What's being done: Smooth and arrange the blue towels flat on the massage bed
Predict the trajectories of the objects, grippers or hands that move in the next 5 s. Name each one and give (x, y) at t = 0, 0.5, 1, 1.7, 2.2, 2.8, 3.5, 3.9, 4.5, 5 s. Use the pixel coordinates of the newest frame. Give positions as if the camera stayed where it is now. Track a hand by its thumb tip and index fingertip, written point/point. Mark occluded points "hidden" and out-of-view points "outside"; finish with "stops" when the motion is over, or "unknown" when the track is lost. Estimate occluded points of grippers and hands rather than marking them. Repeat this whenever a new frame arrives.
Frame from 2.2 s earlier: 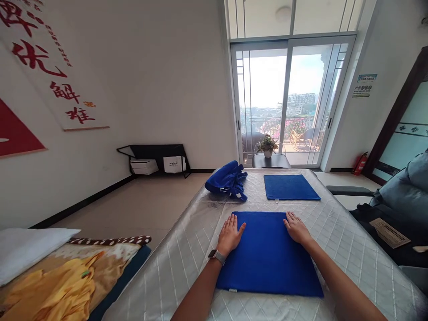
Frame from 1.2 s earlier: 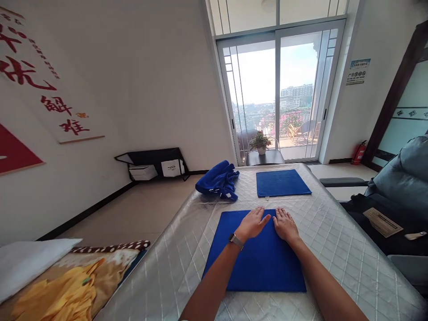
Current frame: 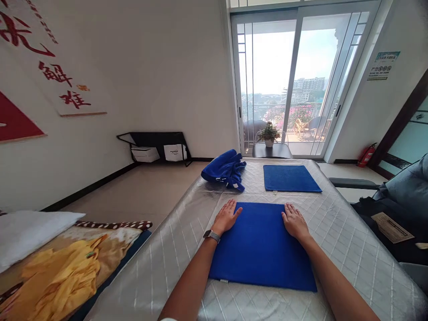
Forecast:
left hand: (241, 210)/(237, 202) (241, 209)/(235, 201) (291, 224)/(286, 212) (257, 214)/(252, 204) (241, 212)/(234, 204) (241, 213)/(234, 204) (291, 230)/(285, 216) (254, 223)/(249, 211) (237, 225)/(230, 212) (236, 224)/(229, 212)

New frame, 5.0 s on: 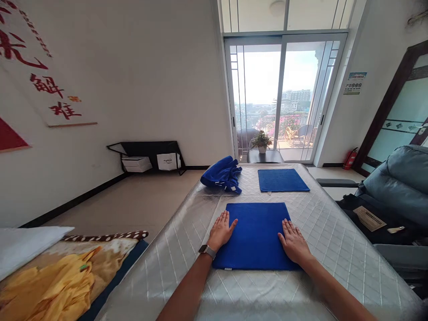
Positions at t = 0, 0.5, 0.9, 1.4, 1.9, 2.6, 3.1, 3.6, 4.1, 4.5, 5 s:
blue towel: (257, 233) (257, 233) (257, 233) (257, 233) (258, 233) (258, 231) (263, 223) (294, 232) (284, 152) (282, 178) (282, 180)
left hand: (236, 221)/(228, 212) (292, 235)/(288, 221) (254, 233)/(248, 221) (229, 255)/(227, 237) (220, 271)/(226, 269) (225, 265)/(225, 266) (215, 243)/(223, 236) (237, 191)/(246, 184) (259, 142)/(259, 142) (265, 184)/(266, 185) (264, 191)/(264, 193)
right hand: (279, 235)/(283, 223) (283, 238)/(281, 223) (280, 235)/(283, 222) (282, 235)/(279, 224) (303, 275)/(297, 273) (302, 250)/(299, 252) (315, 237)/(303, 231) (347, 192)/(339, 186) (316, 136)/(315, 136) (308, 180)/(306, 180) (310, 191)/(307, 190)

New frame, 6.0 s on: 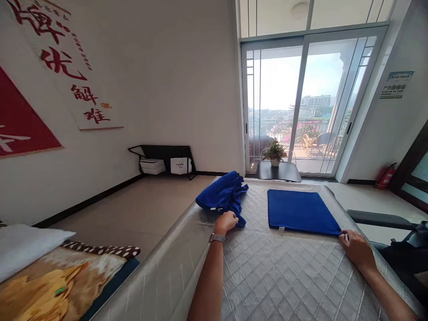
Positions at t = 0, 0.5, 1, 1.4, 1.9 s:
blue towel: (229, 196) (227, 205) (229, 295) outside outside
left hand: (238, 221)/(237, 224) (220, 194)/(217, 201) outside (178, 287)/(165, 303) outside
right hand: (343, 237)/(342, 234) (345, 236)/(345, 234) (346, 237)/(345, 233) (297, 250)/(292, 248) outside

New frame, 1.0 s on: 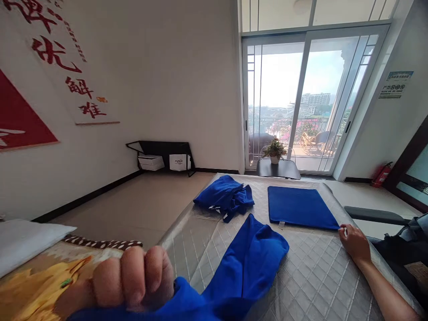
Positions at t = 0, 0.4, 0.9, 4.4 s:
blue towel: (237, 281) (242, 309) outside outside
left hand: (63, 311)/outside (196, 270)/(184, 284) outside outside/(138, 309)
right hand: (342, 230)/(341, 228) (297, 241)/(292, 240) outside unknown

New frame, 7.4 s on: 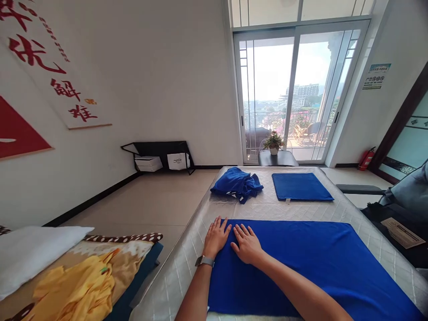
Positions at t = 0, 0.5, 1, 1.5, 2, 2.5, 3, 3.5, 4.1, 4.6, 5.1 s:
left hand: (229, 228)/(227, 218) (230, 226)/(225, 217) (229, 226)/(223, 218) (229, 227)/(222, 218) (228, 227)/(221, 218) (228, 227)/(220, 218) (228, 226)/(221, 218) (227, 226)/(221, 218) (221, 225)/(219, 218) (216, 224)/(220, 216) (224, 226)/(226, 219)
right hand: (231, 243)/(234, 228) (286, 235)/(288, 222) (337, 232)/(336, 222) (346, 232)/(348, 225) (289, 236)/(289, 223) (342, 234)/(340, 224) (316, 228)/(313, 219) (269, 236)/(268, 223) (343, 233)/(338, 227) (329, 231)/(326, 222) (226, 241)/(230, 226)

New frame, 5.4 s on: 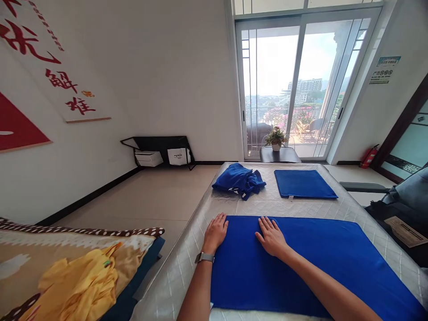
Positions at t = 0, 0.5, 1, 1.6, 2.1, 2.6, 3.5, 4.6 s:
right hand: (256, 232)/(259, 219) (343, 231)/(344, 224) unknown

